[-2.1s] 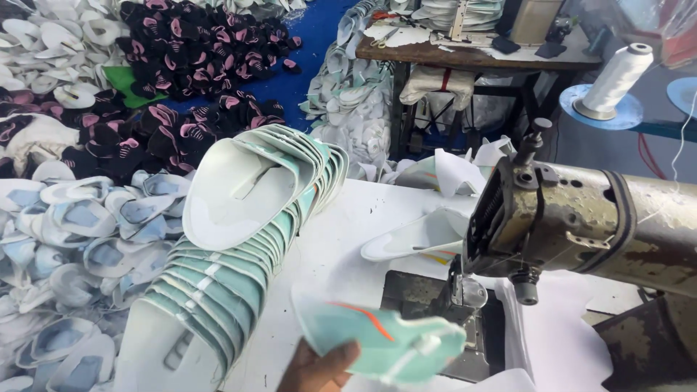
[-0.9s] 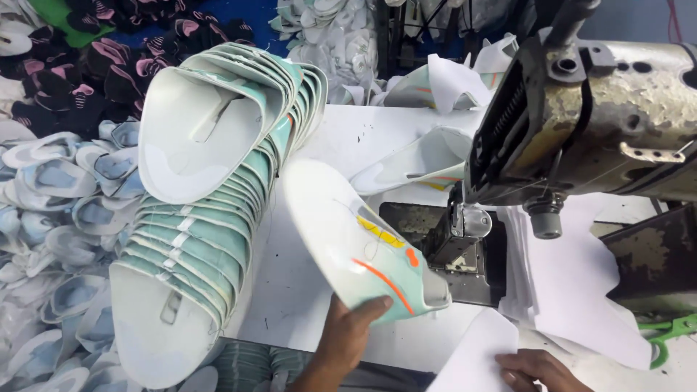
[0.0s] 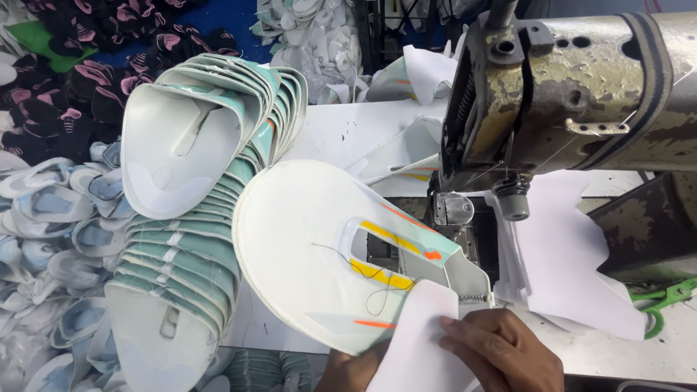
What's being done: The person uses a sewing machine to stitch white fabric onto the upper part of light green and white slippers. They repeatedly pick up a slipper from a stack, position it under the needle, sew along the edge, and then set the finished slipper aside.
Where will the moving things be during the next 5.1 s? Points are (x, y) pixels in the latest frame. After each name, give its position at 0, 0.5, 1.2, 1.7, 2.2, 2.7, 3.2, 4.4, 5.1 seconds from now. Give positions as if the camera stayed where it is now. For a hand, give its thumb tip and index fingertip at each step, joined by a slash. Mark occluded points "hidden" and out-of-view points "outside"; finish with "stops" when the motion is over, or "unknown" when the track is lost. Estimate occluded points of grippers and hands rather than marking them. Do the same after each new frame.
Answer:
light green and white slipper upper: (343, 259) (342, 257) (355, 255) (398, 194) (408, 181) (408, 170) (368, 219) (465, 305) (369, 241)
white fabric lining piece: (419, 346) (416, 344) (414, 346) (394, 295) (371, 277) (362, 277) (432, 298) (422, 283) (444, 280)
left hand: (394, 353)/(402, 330) (393, 347)/(400, 325) (398, 325)/(393, 286) (405, 253)/(410, 227) (395, 237)/(392, 213) (390, 236)/(392, 215) (412, 276)/(413, 243) (416, 250)/(393, 215) (468, 363)/(450, 292)
right hand: (448, 345)/(446, 319) (445, 341)/(442, 314) (430, 306)/(434, 297) (459, 259)/(450, 246) (444, 256)/(429, 268) (413, 251)/(403, 269) (449, 248)/(441, 268) (479, 339)/(460, 288) (494, 331)/(472, 305)

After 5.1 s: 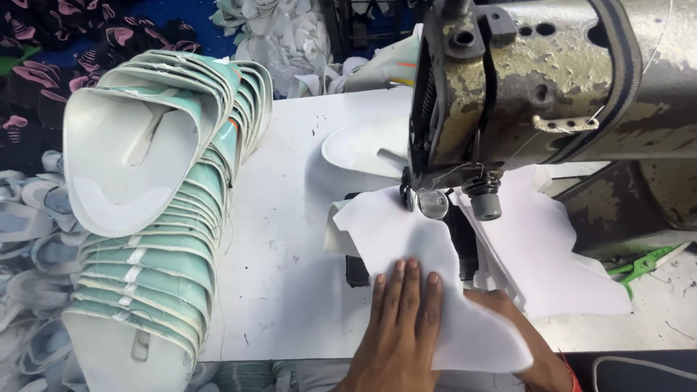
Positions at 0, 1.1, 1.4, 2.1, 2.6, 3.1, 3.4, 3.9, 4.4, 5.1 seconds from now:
light green and white slipper upper: (342, 232) (402, 265) (397, 264) (356, 253) (324, 194) (325, 230) (321, 228) (313, 228) (357, 286) (353, 278)
white fabric lining piece: (419, 267) (417, 264) (425, 264) (387, 221) (384, 215) (381, 238) (385, 234) (382, 216) (398, 241) (392, 223)
left hand: (445, 348)/(424, 278) (417, 308)/(432, 252) (439, 305)/(433, 253) (366, 250)/(410, 221) (369, 246)/(409, 239) (392, 268)/(414, 244) (391, 267)/(415, 244) (397, 259)/(413, 231) (435, 300)/(432, 262) (425, 293)/(419, 252)
right hand: (470, 314)/(449, 289) (455, 281)/(447, 274) (459, 282)/(451, 280) (402, 265)/(390, 258) (379, 238)/(370, 233) (412, 345)/(404, 321) (404, 295)/(398, 274) (394, 266)/(396, 239) (440, 278)/(435, 248) (430, 272)/(436, 234)

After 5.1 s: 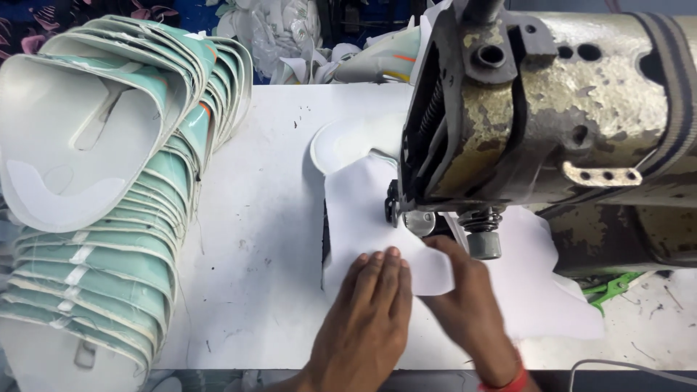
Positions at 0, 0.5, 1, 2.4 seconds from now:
light green and white slipper upper: (329, 285) (327, 278) (311, 260) (319, 248)
white fabric lining piece: (376, 229) (370, 223) (366, 208) (375, 200)
left hand: (405, 309)/(402, 264) (388, 294)/(391, 252) (376, 283)/(389, 242) (356, 205)/(344, 201)
right hand: (411, 283)/(421, 243) (413, 279)/(403, 257) (393, 282)/(385, 255) (392, 242)/(376, 242)

